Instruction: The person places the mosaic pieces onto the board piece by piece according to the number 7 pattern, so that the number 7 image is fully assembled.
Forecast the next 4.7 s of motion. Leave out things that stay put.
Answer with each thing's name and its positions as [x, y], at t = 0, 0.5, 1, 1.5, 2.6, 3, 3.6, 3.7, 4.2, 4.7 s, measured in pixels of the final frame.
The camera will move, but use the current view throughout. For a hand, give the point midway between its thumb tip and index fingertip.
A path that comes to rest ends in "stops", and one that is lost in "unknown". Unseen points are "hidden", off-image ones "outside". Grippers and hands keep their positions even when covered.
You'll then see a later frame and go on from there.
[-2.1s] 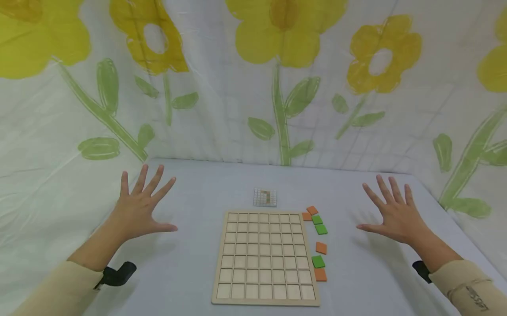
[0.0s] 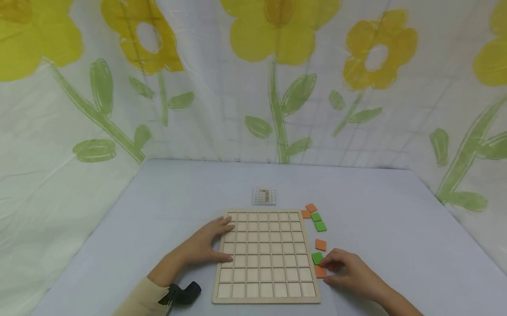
orange square mosaic tile: [321, 272] [321, 273] [314, 256] [288, 232] [255, 218] [254, 224] stops
right hand: [317, 274] [318, 274] [311, 258] [287, 234] [251, 219] [250, 224] [250, 225] [250, 225] [252, 223] [267, 219]

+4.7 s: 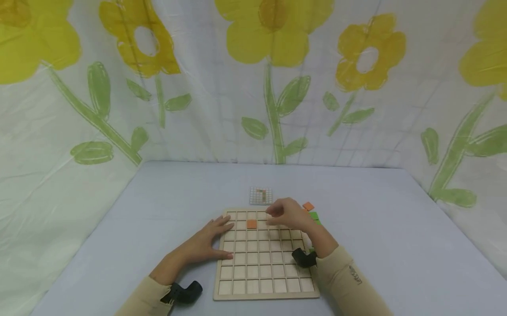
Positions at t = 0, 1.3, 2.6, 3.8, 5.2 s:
green square mosaic tile: [315, 254] [315, 254] [316, 254] [297, 229] [263, 217]
right hand: [264, 218] [311, 246] [314, 256] [295, 231] [260, 218]

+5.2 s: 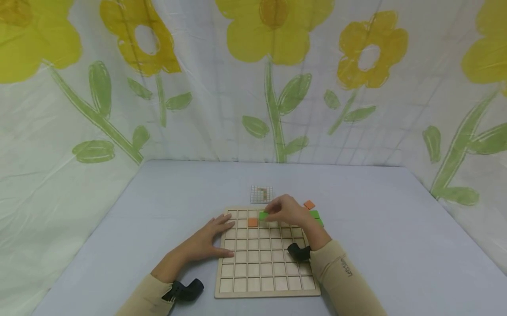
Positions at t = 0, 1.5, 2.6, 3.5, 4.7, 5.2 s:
right hand: [261, 217] [261, 223] [291, 227] [315, 233] [315, 240] [316, 239]

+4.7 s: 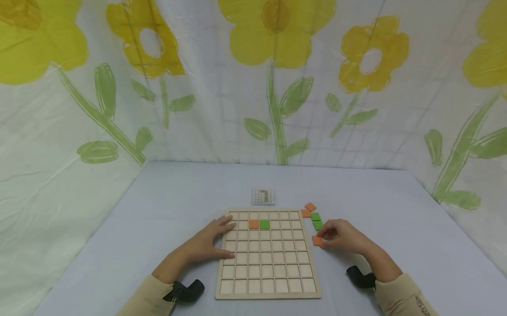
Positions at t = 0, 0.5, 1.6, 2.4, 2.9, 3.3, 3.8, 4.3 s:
orange square mosaic tile: [318, 241] [319, 239] [298, 224] [278, 221] stops
right hand: [316, 242] [317, 241] [296, 225] [277, 222] [273, 222] stops

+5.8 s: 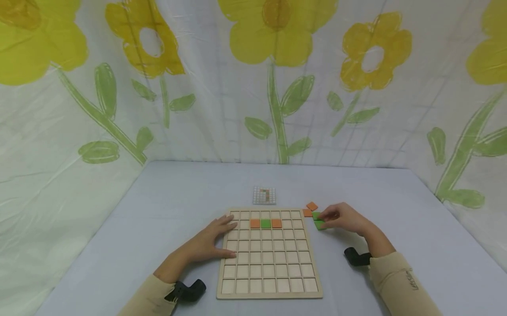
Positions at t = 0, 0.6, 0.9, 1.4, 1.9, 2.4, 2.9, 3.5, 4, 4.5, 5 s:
green square mosaic tile: [319, 225] [320, 226] [320, 225] [320, 226] [311, 224] [296, 226] [285, 228] [277, 227] [277, 230] stops
right hand: [315, 223] [319, 226] [319, 226] [318, 226] [311, 224] [295, 228] [284, 230] [276, 228] [276, 232] stops

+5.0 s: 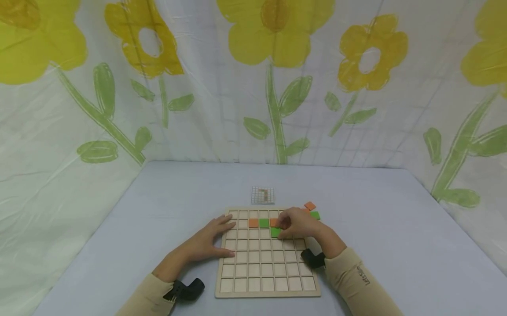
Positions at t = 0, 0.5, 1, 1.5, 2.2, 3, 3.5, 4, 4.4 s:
orange square mosaic tile: [305, 212] [305, 212] [305, 212] [305, 212] [306, 213] [306, 214] [298, 217] [284, 226] [279, 235]
right hand: [274, 234] [286, 218] [299, 211] [302, 212] [303, 214] [304, 214] [295, 217] [282, 228] [277, 236]

